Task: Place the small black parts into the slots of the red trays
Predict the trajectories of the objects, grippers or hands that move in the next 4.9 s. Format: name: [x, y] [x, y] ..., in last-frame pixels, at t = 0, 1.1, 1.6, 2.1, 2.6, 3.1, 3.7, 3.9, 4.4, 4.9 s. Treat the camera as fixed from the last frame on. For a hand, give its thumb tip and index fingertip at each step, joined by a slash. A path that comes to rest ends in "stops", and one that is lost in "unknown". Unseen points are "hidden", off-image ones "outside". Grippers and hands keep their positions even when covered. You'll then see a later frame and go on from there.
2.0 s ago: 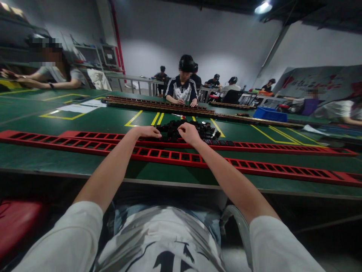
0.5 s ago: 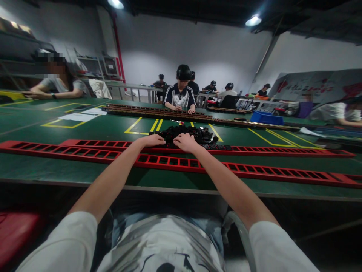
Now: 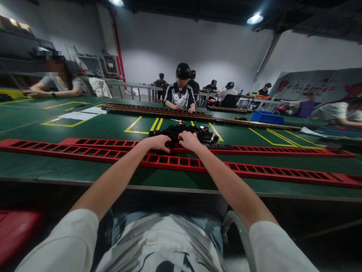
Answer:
left hand: [169, 153]/[171, 146] [169, 139]/[169, 137] [169, 139]/[171, 137] [167, 137]/[166, 138] [163, 137]/[166, 136] [166, 138]/[170, 135] [169, 140]/[172, 137] [169, 139]/[172, 136] [172, 140]/[175, 138] [170, 141]/[173, 141]
right hand: [180, 141]/[179, 141] [183, 139]/[181, 140] [180, 137]/[178, 137] [180, 137]/[178, 138] [179, 137]/[178, 138] [174, 140]/[172, 137] [174, 144]/[172, 140] [174, 146]/[172, 139] [174, 146]/[174, 141] [174, 147]/[173, 142]

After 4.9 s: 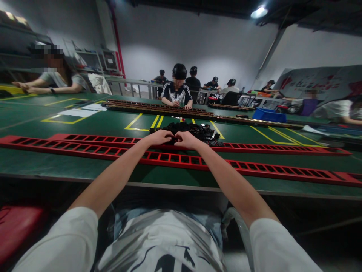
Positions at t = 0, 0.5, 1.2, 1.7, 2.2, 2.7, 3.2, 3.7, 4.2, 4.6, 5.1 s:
small black plastic part: hidden hidden hidden hidden hidden hidden hidden hidden [153, 129] [155, 129] [170, 131]
left hand: [171, 138]/[174, 139] [170, 139]/[174, 139] [170, 139]/[171, 140] [170, 140]/[172, 140] [168, 138]/[170, 139] [167, 139]/[168, 140] [166, 139]/[166, 141] [157, 134]/[157, 130] [151, 134]/[153, 130] [154, 132]/[154, 130] [169, 130]/[171, 133]
right hand: [175, 144]/[174, 140] [174, 143]/[175, 141] [174, 135]/[174, 134] [173, 141]/[173, 142] [173, 139]/[172, 139] [172, 141]/[169, 143] [173, 141]/[172, 143] [175, 136]/[174, 138] [175, 136]/[174, 138] [175, 136]/[174, 138] [173, 139]/[171, 135]

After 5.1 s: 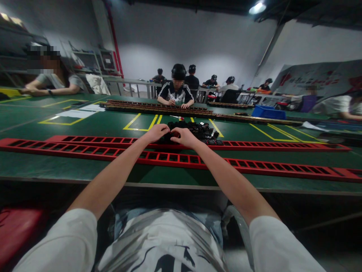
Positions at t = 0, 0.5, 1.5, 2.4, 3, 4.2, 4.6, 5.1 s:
left hand: [168, 129]/[170, 132] [172, 136]/[174, 129] [175, 142]/[177, 137] [174, 143]/[179, 132] [175, 143]/[179, 138] [177, 142]/[178, 140] [177, 143]/[178, 140] [172, 149]/[173, 142]
right hand: [172, 139]/[170, 134] [174, 134]/[177, 135] [183, 141]/[181, 133] [182, 144]/[179, 136] [182, 144]/[179, 137] [182, 143]/[180, 140] [181, 144]/[180, 140] [183, 150]/[181, 140]

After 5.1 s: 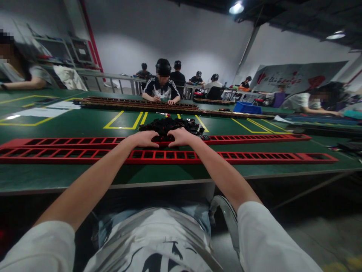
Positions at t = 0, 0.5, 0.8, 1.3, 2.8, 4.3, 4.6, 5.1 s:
long red slotted tray: [190, 141] [192, 141] [196, 141] [201, 140] [208, 139] stops
left hand: [159, 146]/[159, 139] [150, 147]/[149, 140] [157, 146]/[155, 140] [158, 142]/[157, 139] [154, 134]/[156, 133] [153, 135]/[158, 126] stops
right hand: [169, 146]/[167, 137] [182, 147]/[178, 137] [174, 141]/[172, 138] [172, 140]/[170, 137] [170, 135]/[169, 133] stops

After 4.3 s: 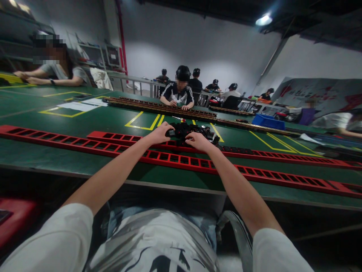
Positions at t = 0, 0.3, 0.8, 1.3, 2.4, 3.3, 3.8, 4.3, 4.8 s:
left hand: [169, 138]/[174, 131] [169, 138]/[174, 132] [169, 138]/[176, 130] [170, 136]/[175, 129] [172, 145]/[177, 137] [172, 144]/[176, 139] [172, 145]/[176, 141] stops

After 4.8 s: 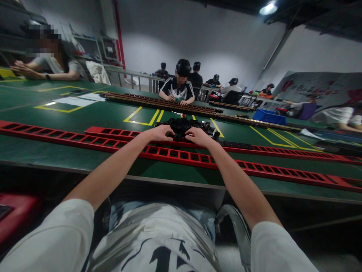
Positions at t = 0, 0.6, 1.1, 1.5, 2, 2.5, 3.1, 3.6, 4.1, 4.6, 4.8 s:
long red slotted tray: [223, 146] [224, 146] [225, 146] [227, 146] [234, 147] stops
small black plastic part: hidden hidden hidden hidden hidden [160, 126] [159, 128] [166, 126] [168, 128] [175, 134] [176, 134]
left hand: [172, 140]/[174, 137] [163, 146]/[164, 139] [162, 145]/[160, 140] [168, 145]/[167, 139] [159, 144]/[158, 139] [163, 131]/[163, 126] [157, 130]/[160, 129] [164, 131]/[172, 125] [166, 133]/[174, 125] [174, 138]/[177, 134] [174, 139]/[176, 134]
right hand: [186, 137]/[184, 135] [183, 143]/[180, 137] [185, 147]/[183, 138] [190, 148]/[188, 139] [195, 148]/[193, 140] [192, 134]/[192, 134] stops

